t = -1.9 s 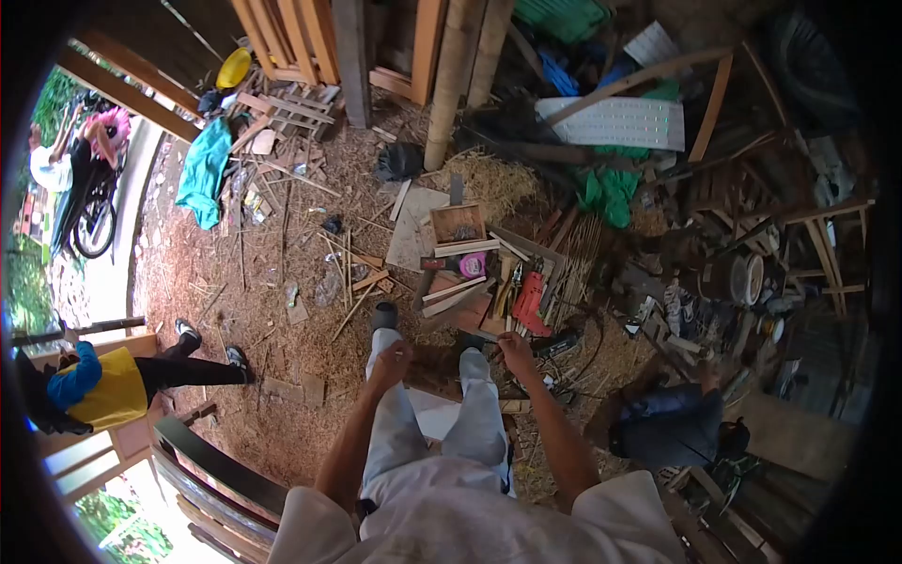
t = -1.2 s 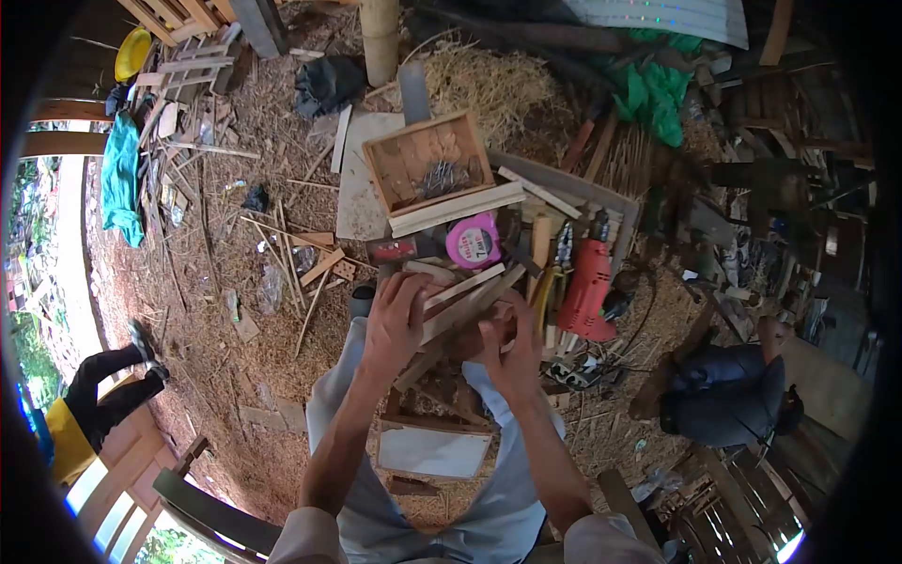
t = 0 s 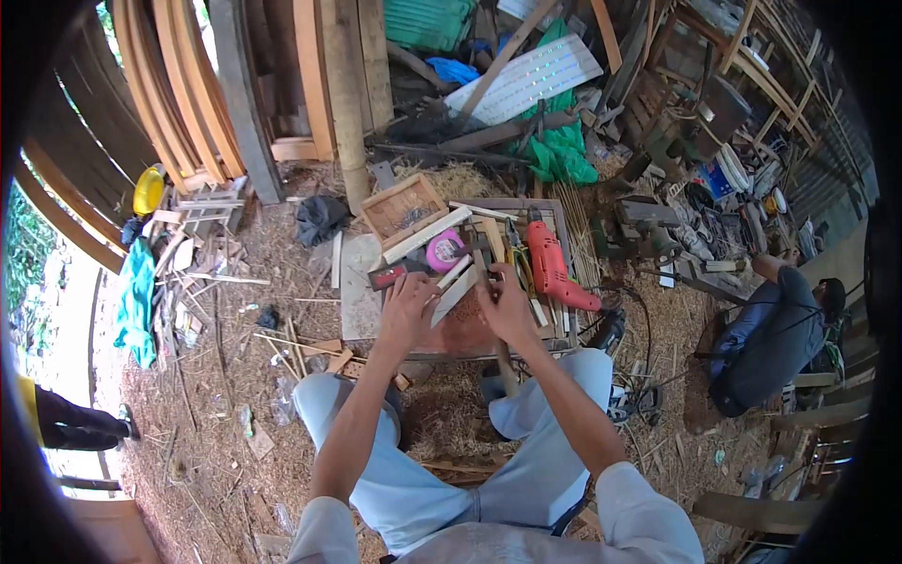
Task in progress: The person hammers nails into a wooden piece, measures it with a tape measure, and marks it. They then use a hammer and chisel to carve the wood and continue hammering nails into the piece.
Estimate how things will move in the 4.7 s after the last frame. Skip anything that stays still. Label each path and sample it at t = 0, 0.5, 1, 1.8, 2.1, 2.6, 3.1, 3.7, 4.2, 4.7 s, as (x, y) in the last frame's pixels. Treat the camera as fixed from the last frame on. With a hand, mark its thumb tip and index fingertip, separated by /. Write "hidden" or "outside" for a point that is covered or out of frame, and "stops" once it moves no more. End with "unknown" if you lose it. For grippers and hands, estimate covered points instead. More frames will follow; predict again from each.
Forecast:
hammer with wooden handle: (490, 300) (516, 339) (473, 327) (472, 322) (474, 326) (482, 332) (476, 330) (472, 331) (499, 309) (511, 301)
thin pale wooden strip: (451, 275) (442, 289) (448, 283) (448, 283) (448, 283) (448, 296) (445, 299) (446, 298) (442, 300) (457, 292)
left hand: (434, 300)/(437, 286) (436, 326)/(437, 305) (431, 327)/(433, 312) (433, 325)/(432, 316) (432, 325)/(434, 313) (421, 336)/(428, 322) (423, 335)/(430, 323) (422, 335)/(428, 325) (426, 325)/(430, 304) (433, 324)/(439, 306)
right hand: (480, 287)/(493, 269) (510, 323)/(506, 312) (464, 336)/(477, 330) (469, 330)/(482, 325) (472, 336)/(483, 331) (474, 341)/(486, 337) (466, 342)/(478, 338) (464, 344)/(476, 341) (493, 318)/(505, 312) (500, 283)/(508, 285)

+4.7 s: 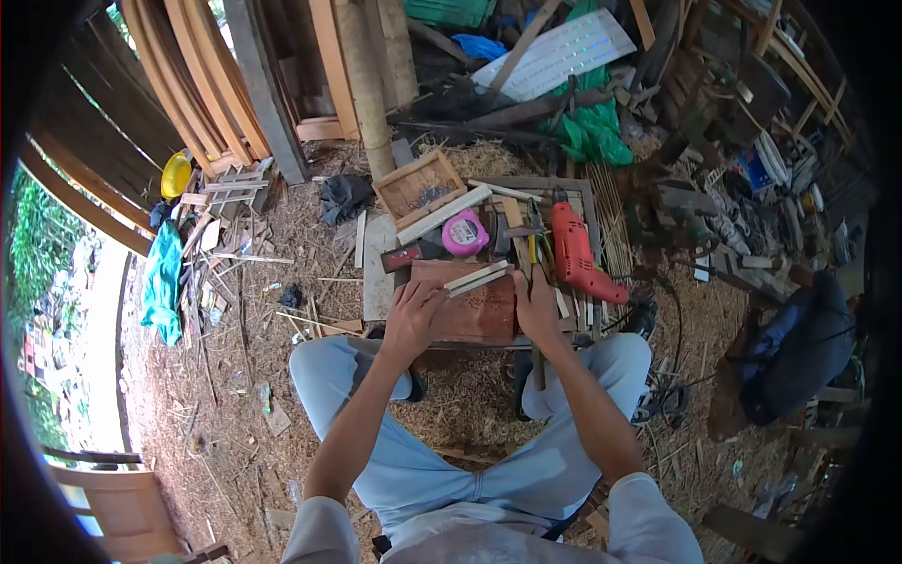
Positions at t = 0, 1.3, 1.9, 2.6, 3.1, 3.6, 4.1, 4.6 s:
hammer with wooden handle: (530, 289) (479, 330) (530, 303) (527, 317) (493, 326) (492, 339) (488, 335) (528, 324)
wider pale wooden strip: (471, 285) (471, 298) (470, 302) (461, 290) (472, 305) (466, 308) (474, 305) (473, 291)
thin pale wooden strip: (468, 278) (447, 284) stops
left hand: (443, 310)/(449, 291) (438, 317)/(444, 295) (459, 319)/(453, 293) (453, 311)/(450, 291) (445, 322)/(452, 302) (449, 322)/(453, 302) (449, 321)/(453, 300) (455, 307)/(456, 298)
right hand: (517, 269)/(527, 271) (483, 332)/(495, 329) (516, 289)/(528, 294) (517, 303)/(528, 299) (489, 332)/(501, 322) (486, 345)/(499, 334) (490, 340)/(502, 334) (518, 301)/(530, 303)

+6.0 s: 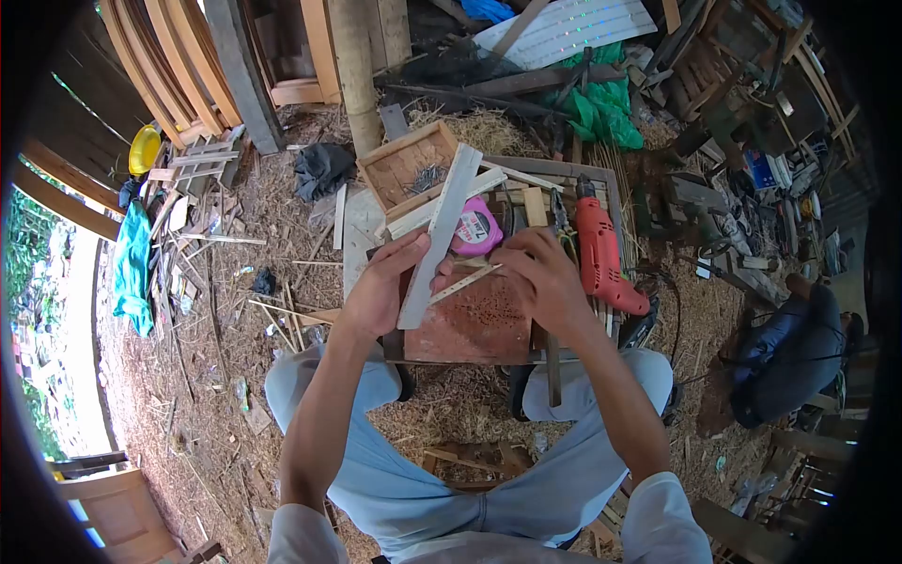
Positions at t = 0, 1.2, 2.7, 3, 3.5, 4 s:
wider pale wooden strip: (441, 235) (493, 289) (499, 285) (497, 285) stops
thin pale wooden strip: (462, 283) (509, 278) (506, 300) stops
left hand: (426, 231)/(448, 233) (490, 303)/(490, 263) (489, 302)/(501, 275) (484, 300)/(497, 275) (487, 304)/(500, 284) (477, 293)/(497, 285)
right hand: (512, 274)/(496, 253) (530, 258)/(530, 231) (543, 255)/(539, 225) (543, 256)/(541, 227) (540, 255)/(545, 228) (538, 258)/(551, 241)

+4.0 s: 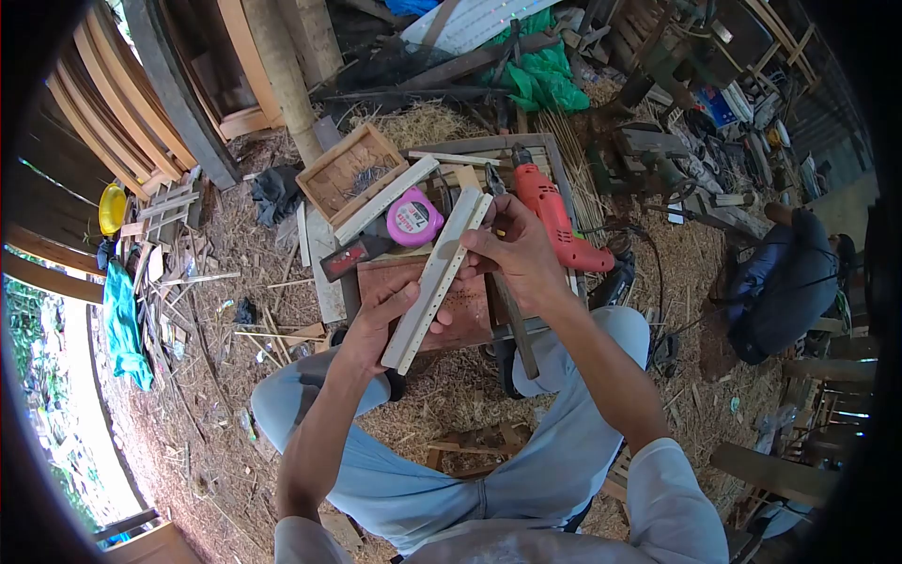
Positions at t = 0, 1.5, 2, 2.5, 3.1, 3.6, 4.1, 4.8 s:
wider pale wooden strip: (433, 275) (424, 256) stops
thin pale wooden strip: (447, 283) (440, 266) stops
left hand: (413, 279)/(438, 268) (407, 275)/(426, 254) stops
right hand: (464, 233)/(479, 215) (453, 249)/(449, 226) (449, 255)/(449, 230) stops

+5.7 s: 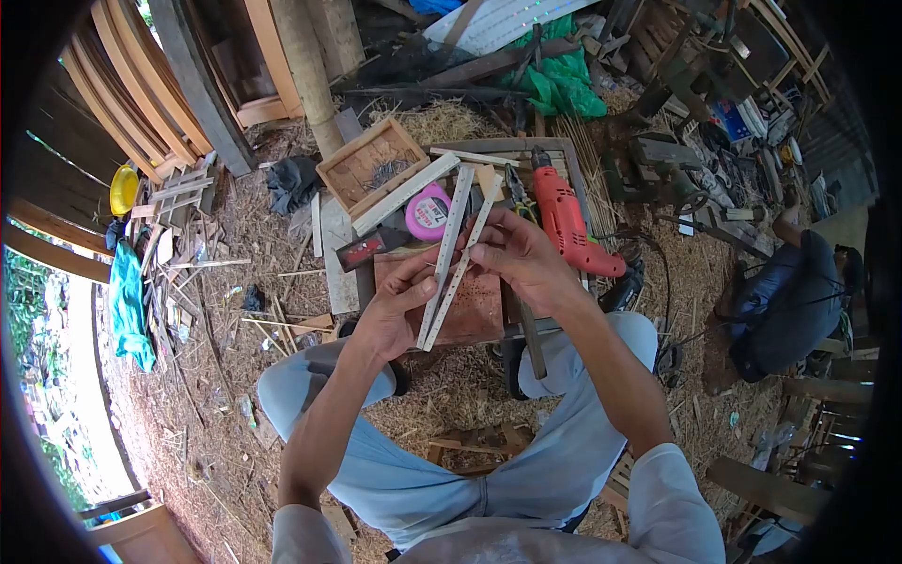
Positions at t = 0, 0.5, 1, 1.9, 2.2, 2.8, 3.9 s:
left hand: (431, 278)/(443, 243) (431, 274)/(446, 242) (427, 265)/(445, 249) (430, 261)/(451, 249) (429, 263)/(450, 251) (429, 264)/(456, 254) (428, 262)/(449, 262)

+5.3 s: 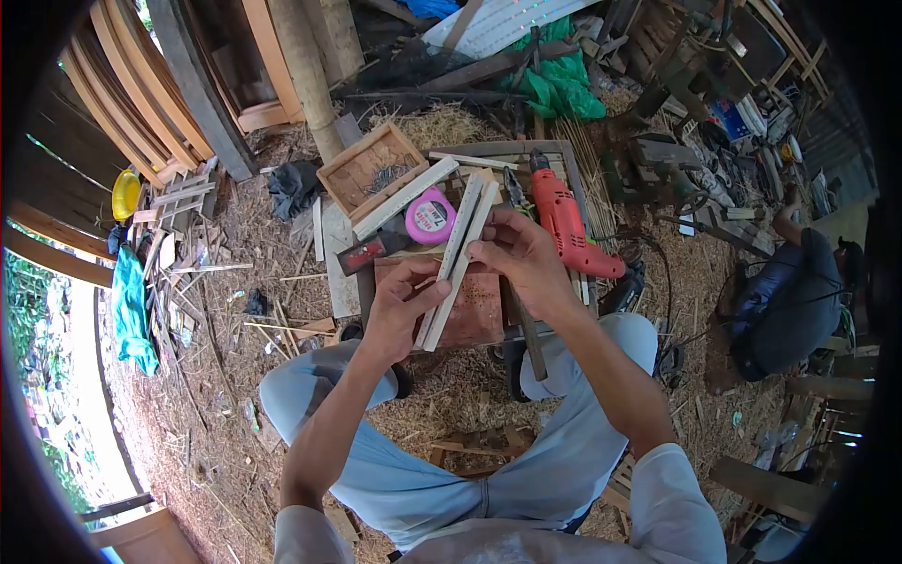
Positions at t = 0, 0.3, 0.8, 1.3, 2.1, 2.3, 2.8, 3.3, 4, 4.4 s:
wider pale wooden strip: (448, 261) (450, 258) (454, 258) (454, 258) (457, 260) (456, 260) (457, 251) (460, 244) (454, 265) (454, 264)
thin pale wooden strip: (461, 266) (463, 263) (464, 263) (464, 264) (467, 266) (465, 265) (460, 263) (468, 247) hidden hidden
left hand: (445, 281)/(441, 266) (440, 277)/(441, 262) (447, 284)/(443, 262) (447, 287)/(443, 261) (450, 286)/(448, 264) (450, 286)/(448, 266) (444, 275)/(443, 263) (438, 282)/(436, 266) (434, 299)/(435, 284) (426, 297)/(428, 283)
right hand: (475, 244)/(474, 217) (475, 243)/(475, 213) (475, 241)/(476, 219) (477, 241)/(477, 218) (477, 239)/(477, 216) (476, 239)/(477, 218) (470, 240)/(472, 222) (476, 236)/(474, 227) (487, 245)/(490, 235) (490, 248)/(493, 240)

